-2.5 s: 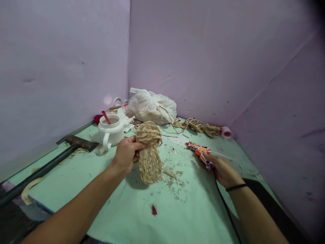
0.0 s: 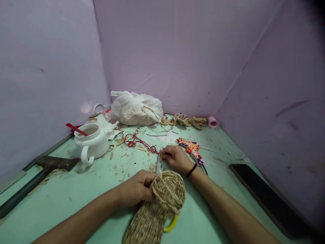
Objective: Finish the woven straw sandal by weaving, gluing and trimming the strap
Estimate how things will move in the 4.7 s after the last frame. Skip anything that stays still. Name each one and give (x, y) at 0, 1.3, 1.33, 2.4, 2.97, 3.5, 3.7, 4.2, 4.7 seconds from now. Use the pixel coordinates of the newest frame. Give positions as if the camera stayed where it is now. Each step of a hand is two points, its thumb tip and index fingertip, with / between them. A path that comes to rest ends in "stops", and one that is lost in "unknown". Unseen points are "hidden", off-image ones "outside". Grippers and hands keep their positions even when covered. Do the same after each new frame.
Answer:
woven straw sandal: (155, 209) (144, 174) (145, 170) (163, 155) (169, 159) stops
left hand: (159, 204)/(166, 197) (150, 167)/(157, 162) (151, 163)/(156, 158) (165, 151)/(161, 153) (161, 160)/(160, 157) (155, 163)/(157, 158) (157, 162)/(159, 156) stops
right hand: (164, 157)/(161, 159) (168, 116)/(164, 115) (173, 119)/(169, 118) (188, 143)/(186, 142) (171, 164)/(172, 162) (171, 165)/(167, 162) (171, 165)/(168, 162) stops

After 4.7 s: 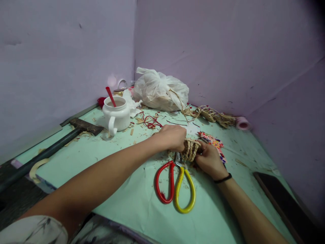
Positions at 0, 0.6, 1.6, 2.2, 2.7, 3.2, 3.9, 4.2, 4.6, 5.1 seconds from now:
woven straw sandal: (189, 148) (190, 148) (189, 149) (180, 124) (183, 150) (188, 154) (194, 144) (196, 139) (193, 141) (187, 143)
left hand: (178, 148)/(179, 142) (178, 147)/(179, 141) (178, 148)/(182, 142) (185, 133)/(183, 129) (189, 144)/(194, 140) (187, 153)/(187, 139) (178, 144)/(187, 144) (183, 149)/(190, 152) (184, 144)/(195, 137) (165, 118)/(166, 123)
right hand: (191, 154)/(189, 152) (191, 154)/(189, 147) (187, 153)/(188, 149) (222, 136)/(221, 128) (205, 144)/(197, 134) (189, 155)/(186, 148) (195, 160)/(191, 154) (203, 162)/(196, 152) (198, 160)/(190, 153) (196, 160)/(189, 152)

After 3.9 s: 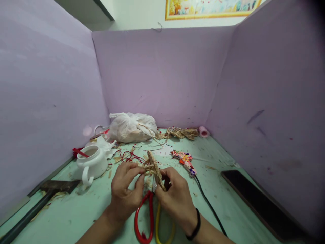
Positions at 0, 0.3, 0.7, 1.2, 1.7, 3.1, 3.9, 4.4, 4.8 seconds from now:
woven straw sandal: (155, 171) (155, 166) (153, 168) (155, 170) (152, 169) (155, 193) (156, 195) (157, 207) (158, 206)
left hand: (141, 176)/(145, 174) (146, 179)/(151, 180) (144, 175)/(147, 167) (123, 160)/(125, 163) (122, 154)/(119, 154) (156, 187)/(155, 173) (154, 182)/(154, 172) (145, 173)/(146, 174) (150, 178)/(152, 178)
right hand: (161, 185)/(157, 180) (167, 184)/(159, 177) (165, 183)/(157, 179) (166, 183)/(158, 178) (162, 177)/(156, 174) (163, 174)/(159, 171) (163, 173)/(162, 170) (159, 179)/(156, 171) (164, 179)/(164, 179)

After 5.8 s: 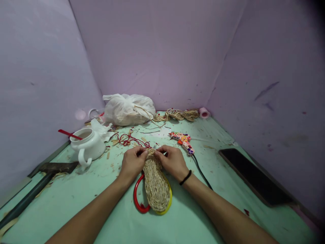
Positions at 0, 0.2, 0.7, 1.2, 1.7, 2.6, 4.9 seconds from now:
woven straw sandal: (156, 180) (156, 181) (156, 182) (157, 183) (157, 184) (156, 183) (162, 144)
left hand: (147, 152)/(147, 154) (147, 151)/(148, 154) (147, 158)/(150, 158) (148, 158)/(152, 155) (147, 156)/(151, 154) (138, 153)/(136, 162) (143, 150)/(141, 151)
right hand: (156, 152)/(155, 154) (158, 151)/(157, 154) (158, 155)/(155, 154) (157, 156)/(154, 153) (156, 156)/(153, 153) (161, 164)/(169, 174) (167, 141)/(166, 139)

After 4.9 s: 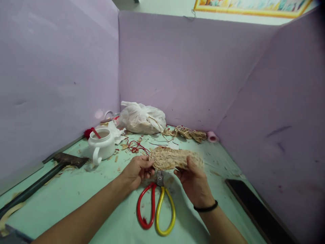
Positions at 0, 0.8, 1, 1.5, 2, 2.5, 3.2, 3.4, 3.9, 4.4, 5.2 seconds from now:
woven straw sandal: (175, 159) (179, 161) (180, 162) (182, 163) (179, 164) (165, 178) (165, 178) (165, 178) (165, 178) (165, 178) (190, 155)
scissors with red and yellow handles: (158, 197) (147, 185) (128, 165) (128, 150) (131, 162) (119, 165) (97, 179) (96, 180) (99, 187) (100, 175) (148, 168)
left hand: (156, 161)/(154, 162) (141, 194)/(147, 177) (138, 175)/(134, 165) (136, 152)/(141, 147) (140, 160)/(146, 158) (128, 172)/(136, 156) (104, 186)/(122, 167) (102, 188)/(121, 169) (101, 202)/(128, 175) (111, 178)/(122, 164) (146, 172)/(152, 154)

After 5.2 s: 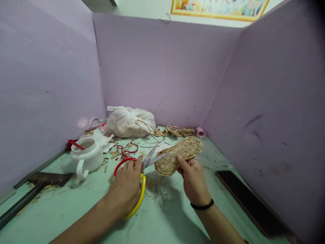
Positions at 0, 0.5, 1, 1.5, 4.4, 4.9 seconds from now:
woven straw sandal: (178, 155) (169, 161) (169, 162) (170, 160) (117, 151) (128, 162)
scissors with red and yellow handles: (138, 175) (139, 173) (140, 174) (116, 163) (121, 167) (121, 167)
left hand: (137, 180)/(142, 159) (132, 176)/(140, 159) (133, 178)/(140, 160) (113, 167)/(116, 158) (112, 147)/(108, 142) unknown
right hand: (176, 155)/(177, 157) (169, 160)/(169, 161) (170, 161)/(172, 161) (173, 158)/(174, 157) (136, 175)/(138, 164) unknown

